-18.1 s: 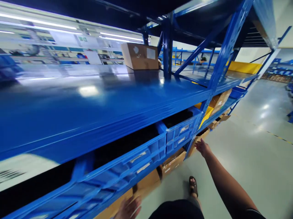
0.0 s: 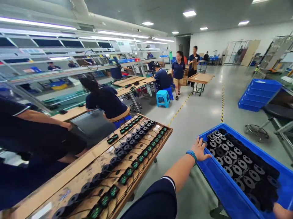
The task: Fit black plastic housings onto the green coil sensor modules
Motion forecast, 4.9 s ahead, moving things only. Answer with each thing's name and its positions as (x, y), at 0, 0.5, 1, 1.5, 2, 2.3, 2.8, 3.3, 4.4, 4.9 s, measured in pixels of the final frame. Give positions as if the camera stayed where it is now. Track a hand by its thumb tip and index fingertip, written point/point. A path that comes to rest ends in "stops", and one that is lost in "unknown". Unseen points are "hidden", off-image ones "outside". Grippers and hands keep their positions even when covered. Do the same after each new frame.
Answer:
blue crate of black housings: (240, 167) (208, 104) (187, 89) (165, 87) (150, 86) (144, 87) (144, 85) (144, 84) (137, 81) (137, 81)
green metal cart: (219, 210) (204, 125) (193, 103) (176, 95) (161, 93) (158, 92) (153, 92) hidden (138, 90) (138, 90)
left hand: (212, 156)/(205, 144) (195, 106)/(192, 104) (180, 94)/(176, 95) (164, 94)/(160, 94) (154, 92)/(150, 94) (152, 92)/(149, 93) (153, 88)/(152, 88) (149, 83)/(149, 87) (135, 86)/(136, 88) unknown

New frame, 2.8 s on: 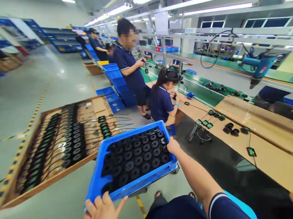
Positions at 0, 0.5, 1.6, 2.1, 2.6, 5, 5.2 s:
blue crate of black housings: (133, 161) (147, 163) (151, 168) stops
green metal cart: (140, 192) hidden (186, 142) (186, 142) (186, 142) hidden hidden
pair of black plastic housings: hidden hidden hidden hidden hidden (284, 147) (268, 146)
black plastic housing: hidden hidden hidden hidden (254, 128) outside outside
left hand: (121, 197)/(104, 193) (148, 183)/(141, 179) (163, 135)/(159, 137) unknown
right hand: (170, 145)/(170, 141) (175, 137)/(174, 135) (224, 149)/(223, 150) (232, 156)/(231, 155) (251, 130)/(250, 123) outside outside

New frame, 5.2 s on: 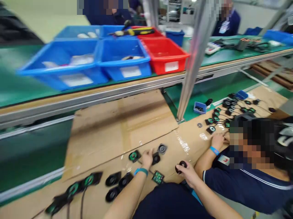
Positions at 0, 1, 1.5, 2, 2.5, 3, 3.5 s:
right hand: (177, 164)/(182, 166) outside unknown

